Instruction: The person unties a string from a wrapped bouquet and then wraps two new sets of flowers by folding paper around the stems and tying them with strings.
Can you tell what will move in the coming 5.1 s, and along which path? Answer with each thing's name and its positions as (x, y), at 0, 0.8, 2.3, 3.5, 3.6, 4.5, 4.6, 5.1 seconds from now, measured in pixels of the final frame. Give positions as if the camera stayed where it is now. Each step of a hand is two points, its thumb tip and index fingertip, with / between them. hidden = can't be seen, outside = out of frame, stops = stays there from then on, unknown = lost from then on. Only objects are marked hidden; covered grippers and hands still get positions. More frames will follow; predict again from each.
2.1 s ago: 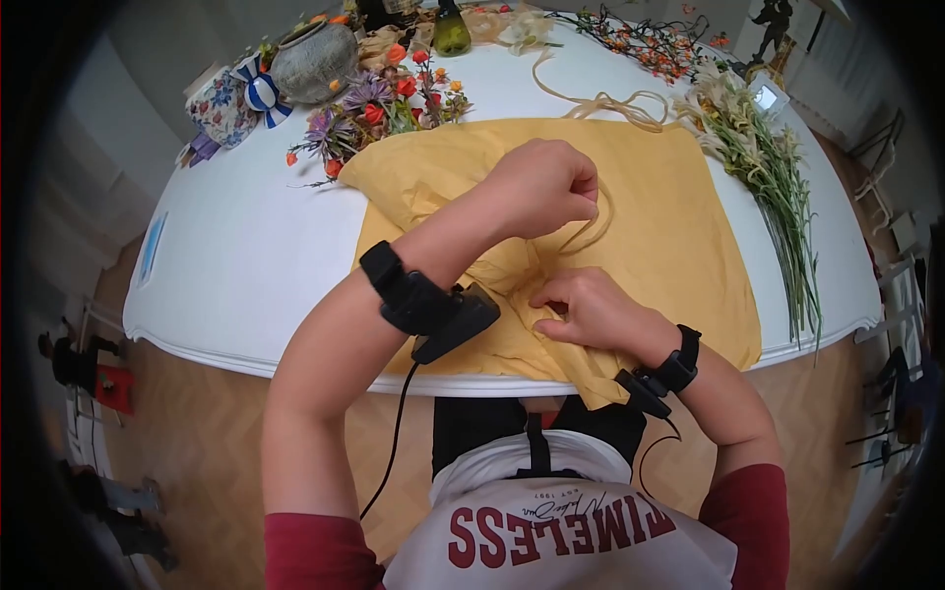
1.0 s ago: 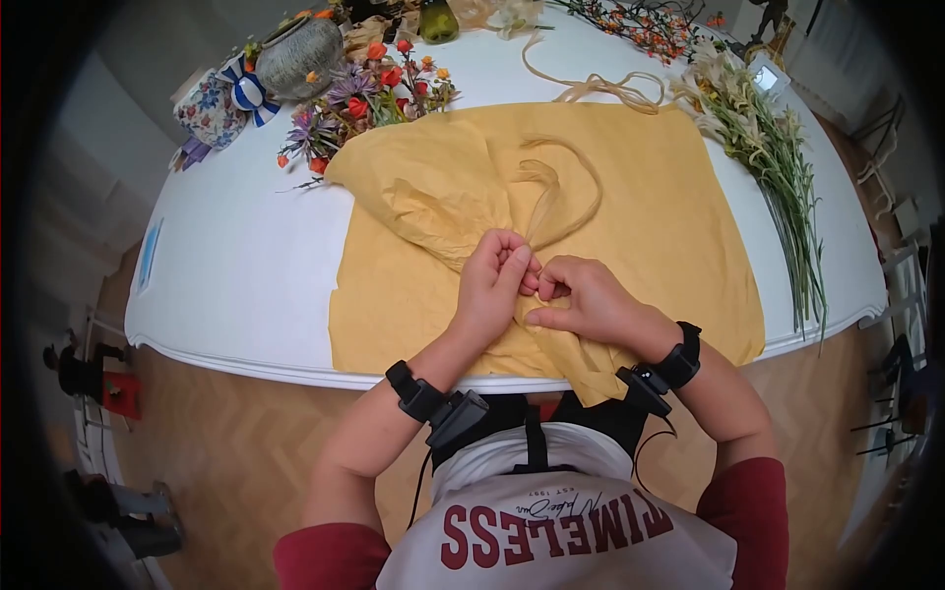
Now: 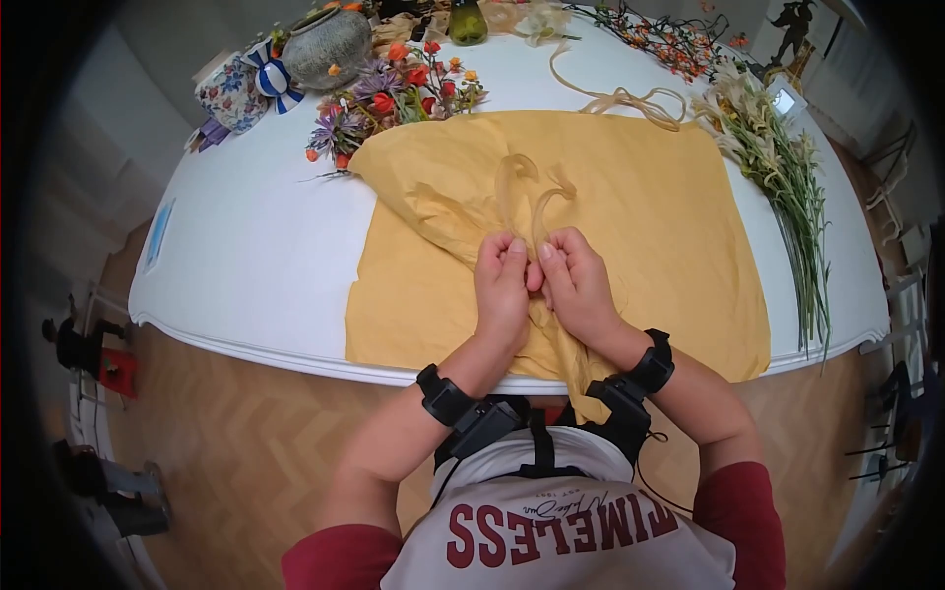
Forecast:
tan ribbon: (532, 243) (545, 249) (533, 282) (558, 256) (557, 254) (539, 274) (539, 272) (536, 267)
left hand: (516, 241)/(523, 243) (539, 257)/(528, 238) (474, 304)/(466, 307) (534, 232)/(534, 225) (532, 232)/(535, 222) (523, 260)/(532, 258) (521, 257)/(533, 256) (493, 256)/(487, 260)
right hand: (540, 248)/(540, 257) (530, 259)/(524, 277) (596, 265)/(602, 268) (531, 267)/(523, 266) (533, 273)/(522, 275) (539, 274)/(533, 269) (542, 261)/(544, 256) (558, 267)/(570, 267)

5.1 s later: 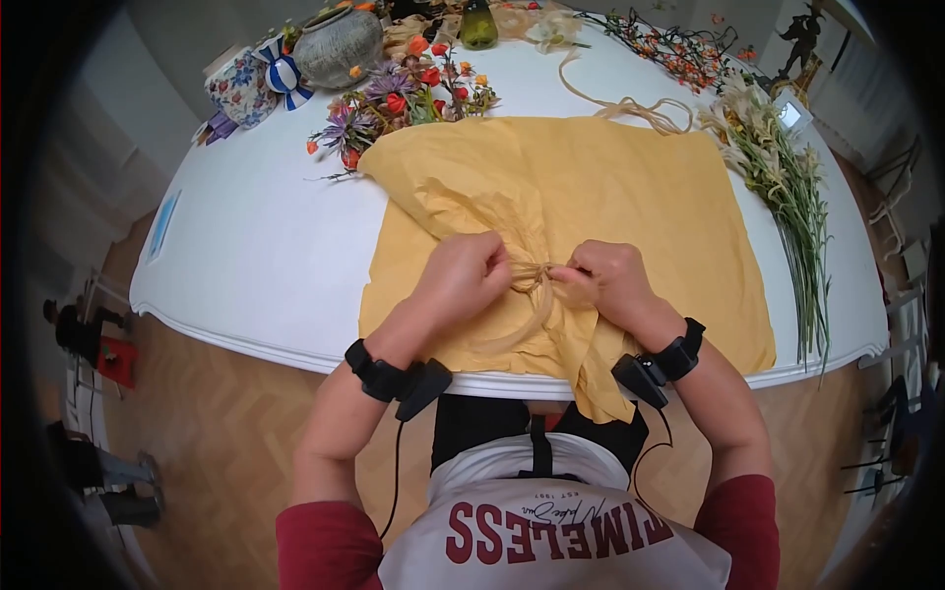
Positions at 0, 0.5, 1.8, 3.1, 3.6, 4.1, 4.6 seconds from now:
colorful bouquet wrapped in yellow paper: (465, 192) (465, 192) (245, 235) (276, 207) (297, 190) (291, 196) (291, 196)
tan ribbon: (542, 273) (538, 278) (263, 341) (243, 336) (246, 325) (250, 315) (250, 315)
stem with small cream flowers: hidden hidden hidden hidden hidden (798, 189) (821, 208)
left hand: (500, 261)/(494, 265) (471, 263)/(463, 267) (261, 313)/(264, 295) (257, 301)/(240, 258) (261, 300)/(248, 249) (515, 319)/(542, 264) (535, 320)/(558, 262)
right hand: (563, 273)/(575, 274) (574, 290)/(571, 279) (526, 281)/(525, 281) (524, 285)/(523, 283) (545, 290)/(543, 279) (809, 249)/(811, 237) (828, 278)/(830, 283)

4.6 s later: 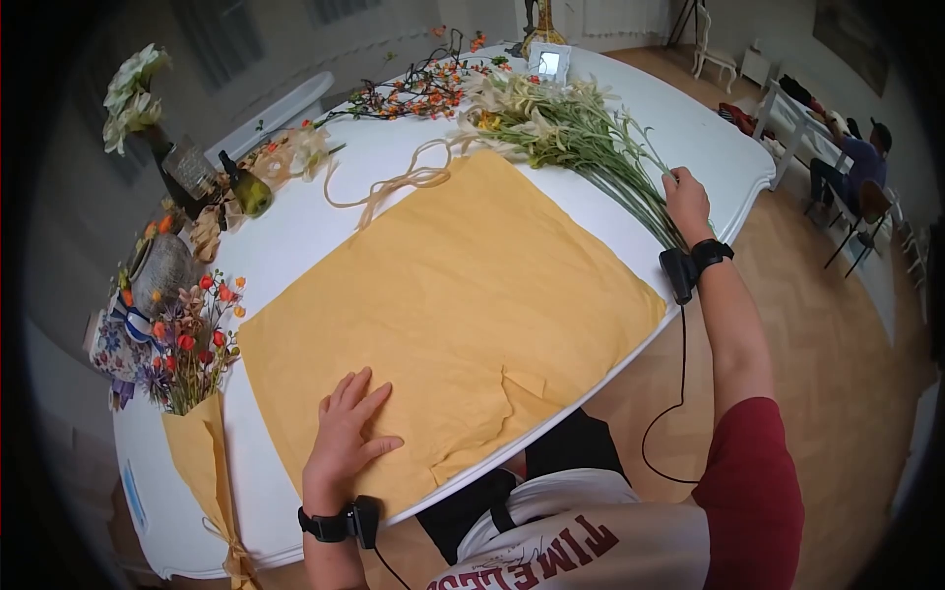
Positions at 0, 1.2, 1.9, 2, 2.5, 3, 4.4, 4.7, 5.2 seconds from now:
stem with small cream flowers: (613, 125) (346, 225) (323, 301) (322, 303) (308, 317) (318, 325) (349, 325) (359, 322) (347, 320)
left hand: (401, 446)/(385, 389) (381, 432)/(369, 394) (381, 432)/(369, 394) (381, 432)/(368, 395) (384, 436)/(371, 396) (386, 438)/(372, 395) (376, 439)/(372, 392) (416, 401)/(421, 356) (430, 378)/(445, 339)
right hand: (665, 178)/(672, 179) (423, 261)/(412, 249) (394, 333)/(385, 322) (398, 338)/(391, 324) (387, 339)/(369, 319) (430, 351)/(423, 332) (470, 318)/(470, 322) (502, 338)/(500, 335) (527, 309)/(519, 300)

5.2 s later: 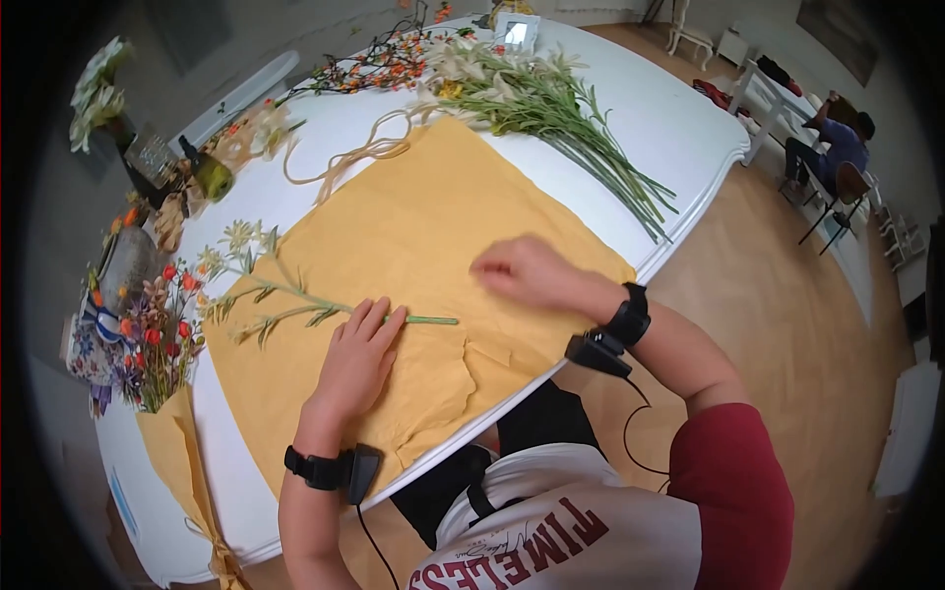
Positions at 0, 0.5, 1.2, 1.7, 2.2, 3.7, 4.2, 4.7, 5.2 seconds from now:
stem with small cream flowers: (317, 301) (317, 301) (317, 301) (317, 301) (317, 301) (317, 301) (317, 301) (317, 301) (295, 282)
leafy white lily stem: hidden (562, 108) (548, 36) (448, 27) (262, 230) (286, 305) (305, 298) (305, 298) (296, 288)
left hand: (390, 354)/(403, 312) (393, 354)/(398, 314) (389, 355)/(396, 317) (390, 354)/(387, 312) (393, 370)/(380, 323) (382, 363)/(364, 316) (386, 365)/(373, 312) (348, 352)/(356, 334) (354, 360)/(368, 358)
right hand: (487, 278)/(478, 269) (630, 168)/(631, 165) (598, 100)/(592, 100) (509, 118)/(497, 112) (364, 273)/(358, 265) (390, 327)/(392, 320) (604, 158)/(608, 145) (426, 287)/(425, 272) (382, 316)/(388, 302)

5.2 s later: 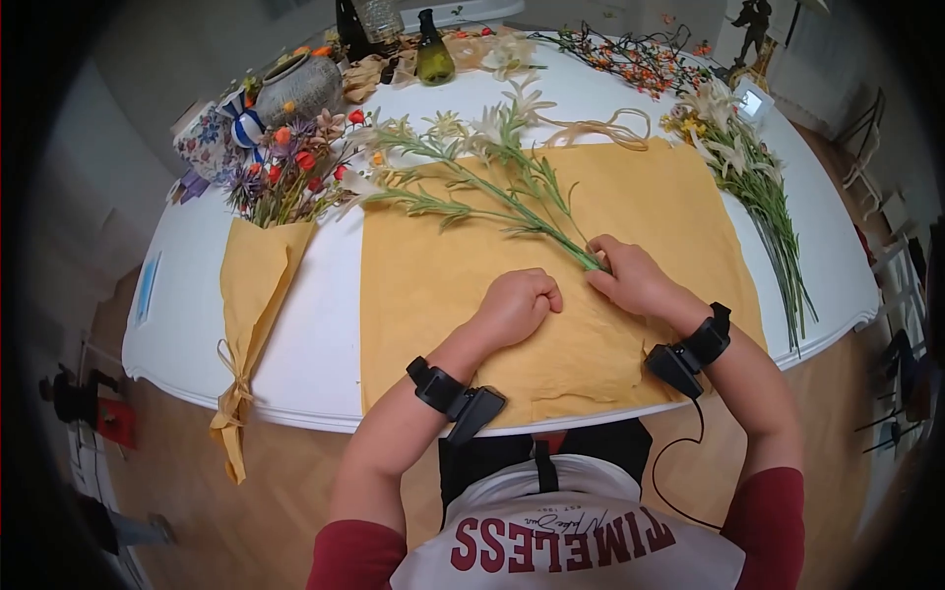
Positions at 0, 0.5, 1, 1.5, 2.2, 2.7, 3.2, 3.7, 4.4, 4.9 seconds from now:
stem with small cream flowers: (499, 198) (507, 150) (532, 83) (498, 118) (466, 199) (492, 206) (486, 215) (481, 220) stops
leafy white lily stem: (524, 204) (527, 143) (552, 71) (515, 113) (481, 184) (501, 193) (499, 204) (497, 209) (487, 206) (493, 215)
left hand: (539, 297)/(552, 303) (539, 292)/(553, 297) (541, 294)/(553, 297) (544, 297)/(554, 300) (540, 299)/(546, 308) (538, 298)/(547, 306) (538, 294)/(548, 301) (538, 293)/(547, 299) (538, 285)/(551, 281) (549, 299)/(566, 266)
right hand: (590, 275)/(597, 267) (615, 213)/(622, 191) (636, 161)/(615, 171) (581, 190)/(550, 200) (551, 231)/(531, 249) (553, 260)/(558, 257) (559, 281)/(563, 266) (558, 289)/(561, 274) (553, 297)/(551, 274) (759, 228)/(756, 223)

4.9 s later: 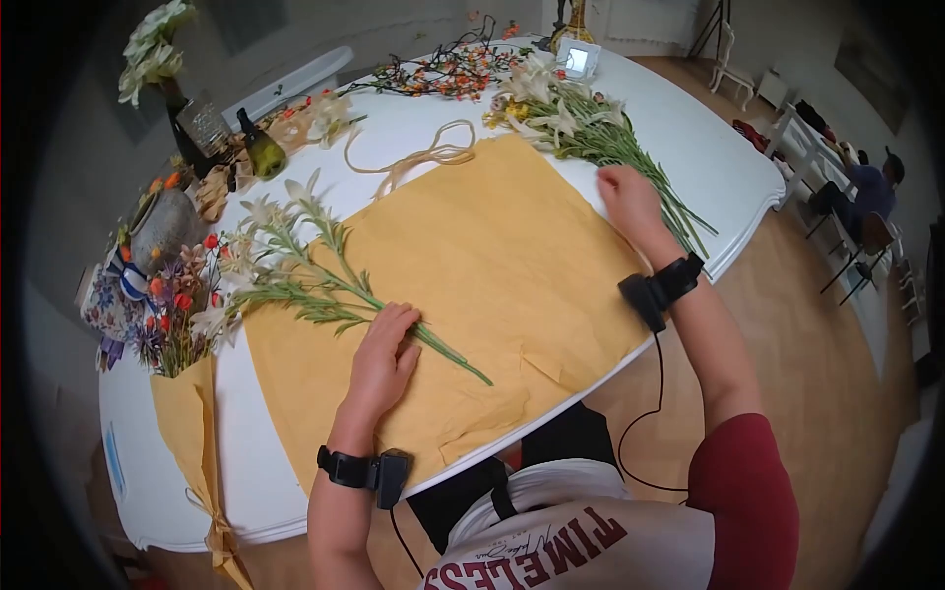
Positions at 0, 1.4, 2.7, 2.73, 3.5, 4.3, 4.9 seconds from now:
leafy white lily stem: (613, 140) (629, 101) (319, 276) (321, 278) (344, 278) (337, 280) (337, 280)
left hand: (413, 349)/(414, 314) (417, 355)/(416, 315) (412, 357)/(404, 324) (412, 357)/(404, 325) (399, 348)/(401, 321) (382, 338)/(395, 307) (388, 339)/(402, 313)
right hand: (601, 182)/(599, 178) (673, 152)/(678, 159) (402, 319)/(394, 303) (404, 320)/(395, 304) (409, 308)/(400, 293) (430, 334)/(424, 324) (596, 187)/(596, 179)

